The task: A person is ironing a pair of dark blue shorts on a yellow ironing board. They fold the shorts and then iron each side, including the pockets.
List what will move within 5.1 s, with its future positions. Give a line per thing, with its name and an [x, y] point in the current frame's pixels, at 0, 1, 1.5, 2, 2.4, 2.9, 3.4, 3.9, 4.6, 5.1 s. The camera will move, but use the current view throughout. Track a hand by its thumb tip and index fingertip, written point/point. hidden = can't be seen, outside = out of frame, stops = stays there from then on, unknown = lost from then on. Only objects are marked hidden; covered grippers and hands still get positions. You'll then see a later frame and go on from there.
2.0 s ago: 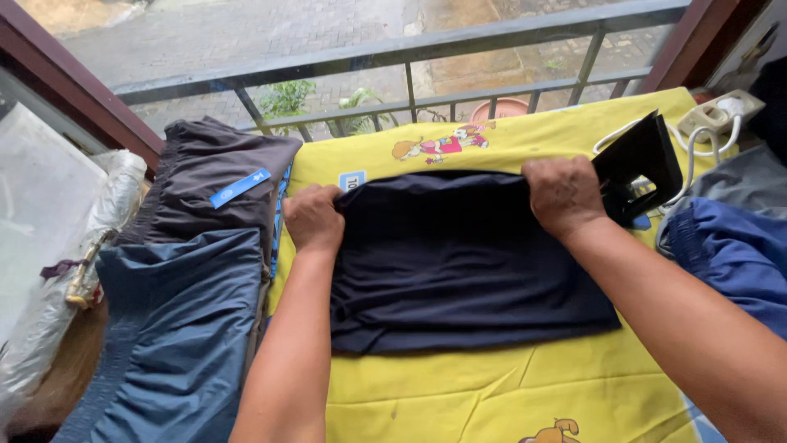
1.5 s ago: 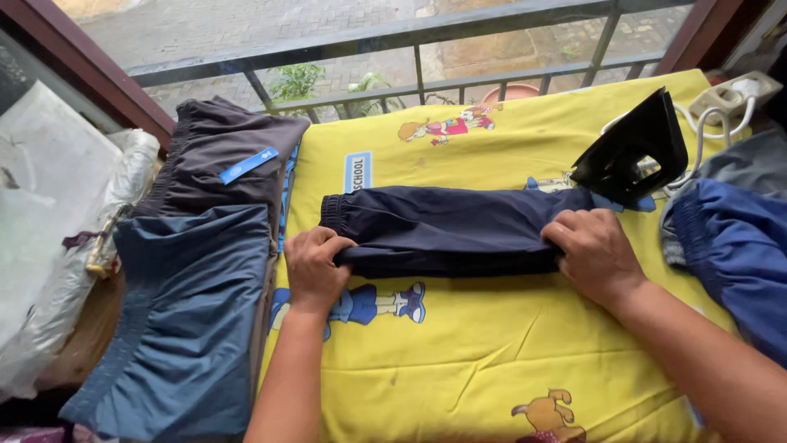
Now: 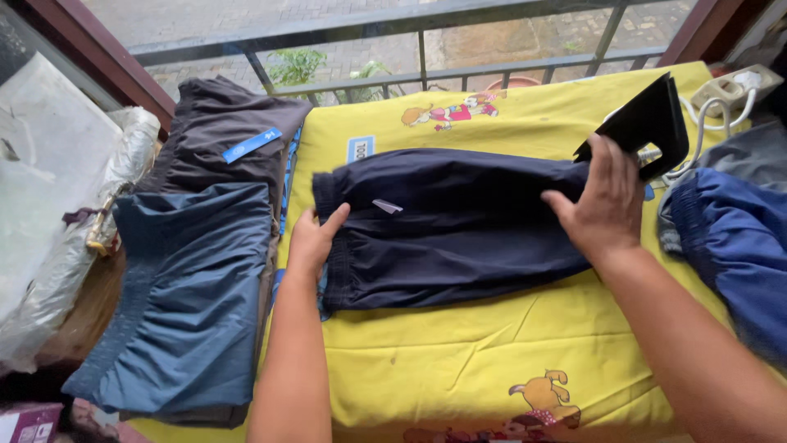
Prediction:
dark navy shorts: [453, 229] [469, 255] [465, 240] [469, 240] [466, 239] [471, 237] [464, 238] [472, 240] stops
black electric iron: [642, 130] [642, 130] [642, 130] [642, 130] [642, 130] [642, 130] [642, 130] [642, 130] [642, 130] [602, 161]
left hand: [347, 206]/[340, 208] [347, 207]/[338, 204] [442, 216]/[405, 162] [448, 218]/[428, 189] [439, 190]/[416, 161] [445, 205]/[435, 172] [494, 285]/[491, 236] [464, 308]/[456, 309] [477, 288]/[477, 280] [510, 314]/[461, 237]
right hand: [546, 194]/[594, 137] [543, 191]/[558, 175] [480, 208]/[488, 171] [492, 202]/[507, 172] [462, 203]/[487, 171] [441, 204]/[455, 171] [537, 238]/[556, 205] [520, 289]/[539, 241] [635, 208]/[681, 190] [593, 140]/[628, 140]

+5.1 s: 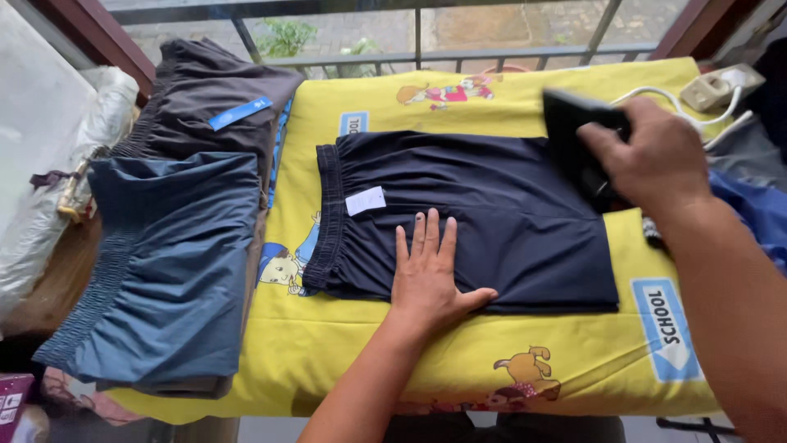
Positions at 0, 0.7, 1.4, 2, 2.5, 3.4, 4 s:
black electric iron: [590, 148] [567, 251] [457, 246] [422, 257] [399, 272] [344, 263] [464, 268]
left hand: [494, 295]/[450, 219] [495, 297]/[440, 222] [441, 301]/[374, 237] [392, 274]/[353, 231] [327, 288]/[290, 239] [293, 276]/[251, 242] [397, 270]/[353, 238]
right hand: [583, 126]/[616, 128] [551, 213]/[589, 214] [431, 236]/[455, 215] [396, 244]/[421, 234] [366, 268]/[388, 255] [310, 256]/[335, 237] [437, 258]/[466, 247]

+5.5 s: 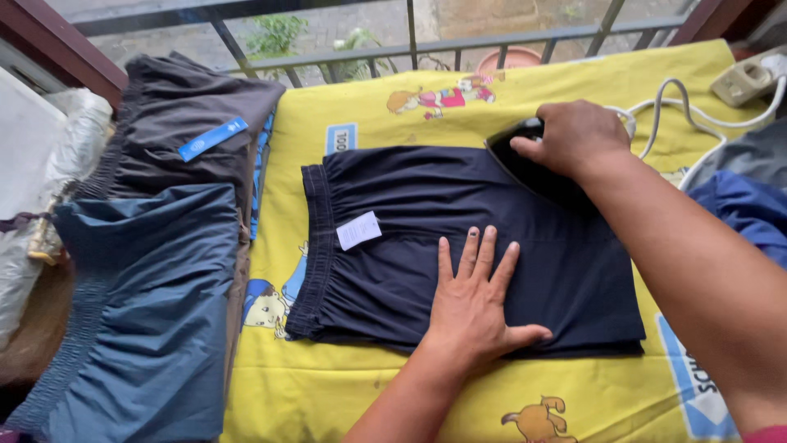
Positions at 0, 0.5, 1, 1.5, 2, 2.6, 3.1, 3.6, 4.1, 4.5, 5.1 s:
dark navy shorts: [467, 252] [465, 251] [468, 253] [459, 256] [460, 248] [453, 245] [455, 247] [449, 249] [464, 253] [461, 251] [458, 250]
black electric iron: [544, 162] [521, 169] [611, 195] [481, 215] [395, 179] [399, 169] [340, 181] [415, 175] [556, 172] [569, 211] [547, 327]
left hand: [548, 339]/[513, 247] [577, 356]/[590, 300] [582, 370]/[605, 329] [532, 291]/[529, 282] [512, 286]/[446, 228] [434, 265]/[369, 205] [392, 281]/[327, 233] [392, 282]/[327, 235] [411, 280]/[354, 230] [468, 282]/[425, 228] [436, 255]/[418, 221]
right hand: [509, 143]/[543, 133] [494, 151]/[527, 139] [582, 158]/[628, 159] [456, 210]/[485, 191] [357, 181]/[382, 159] [369, 148]/[402, 134] [318, 181]/[336, 159] [378, 157]/[409, 143] [521, 141]/[561, 136] [539, 164]/[578, 162] [523, 328]/[549, 303]

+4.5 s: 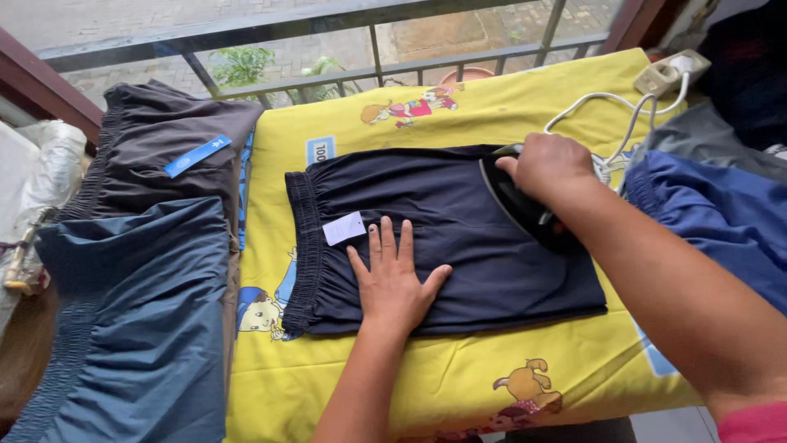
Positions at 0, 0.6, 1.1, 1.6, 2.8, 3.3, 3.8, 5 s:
black electric iron: [531, 199] [523, 298] [524, 269] [545, 205] [540, 198] [520, 191] [560, 179] [527, 253]
left hand: [449, 270]/[406, 225] [418, 248]/[398, 219] [423, 255]/[400, 224] [490, 297]/[497, 255] [564, 309]/[564, 301] [568, 314]/[570, 305] [550, 278]/[552, 269] [394, 273]/[386, 271]
right hand: [501, 160]/[534, 156] [502, 300]/[523, 277] [499, 263]/[528, 250] [521, 170]/[551, 164] [527, 148]/[553, 148] [492, 177]/[511, 163] [546, 131]/[577, 131] [496, 248]/[524, 242]

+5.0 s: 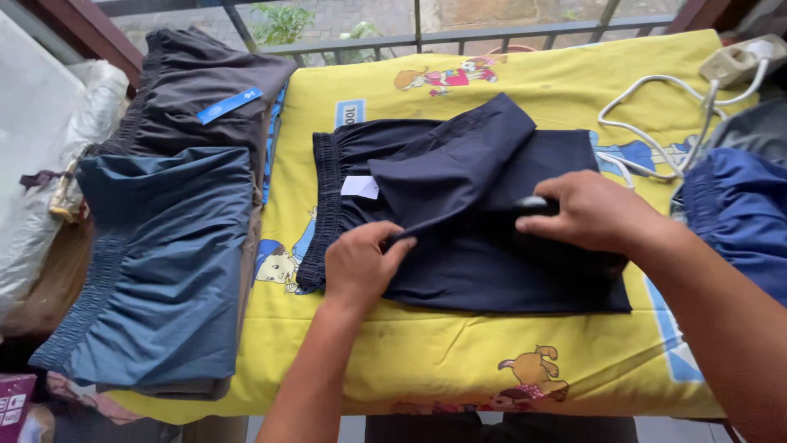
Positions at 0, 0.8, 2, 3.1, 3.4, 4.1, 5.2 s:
dark navy shorts: [457, 212] [453, 205] [448, 217] [462, 215] [459, 210] [467, 219] [458, 230]
black electric iron: [553, 234] [432, 274] [532, 230] [565, 199] [577, 215] [542, 184] [488, 179]
left hand: [412, 241]/[404, 237] [336, 242]/[337, 221] [502, 296]/[475, 239] [457, 200]/[449, 181] [419, 167]/[401, 151] [462, 160]/[443, 159] [391, 179]/[346, 145]
right hand: [520, 225]/[551, 222] [421, 276]/[436, 259] [495, 218]/[533, 207] [544, 151]/[580, 152] [555, 170]/[587, 172] [517, 159]/[541, 156] [458, 174]/[476, 158]

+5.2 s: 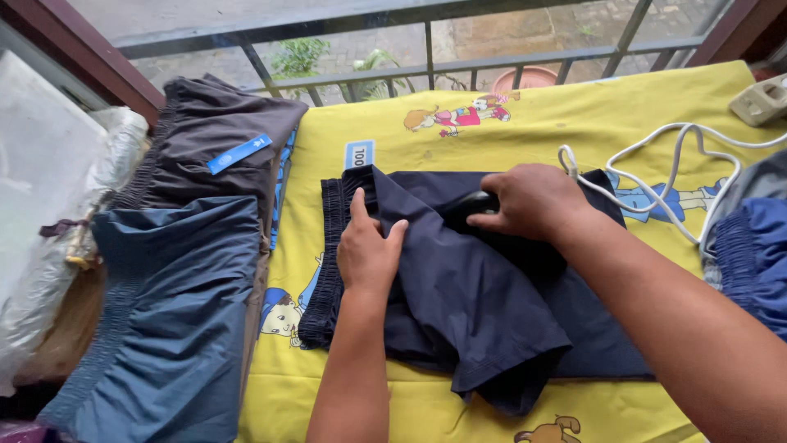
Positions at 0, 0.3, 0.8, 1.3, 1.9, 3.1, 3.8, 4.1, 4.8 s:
black electric iron: [504, 228] [450, 204] [411, 195] [531, 200] [631, 194] [677, 136] [665, 142] stops
left hand: [402, 225]/[357, 190] [410, 239]/[403, 203] [429, 250]/[432, 226] [424, 240]/[425, 212] [414, 241]/[406, 184] [446, 236]/[407, 181] [447, 230]/[401, 182] [478, 272]/[449, 193] [490, 323]/[477, 230]
right hand: [472, 222]/[491, 203] [419, 195]/[441, 177] [381, 194]/[397, 174] [493, 188]/[525, 174] [607, 158]/[647, 157] [685, 154]/[709, 151] [569, 257]/[547, 238] [680, 210]/[689, 174] [539, 269]/[547, 238]

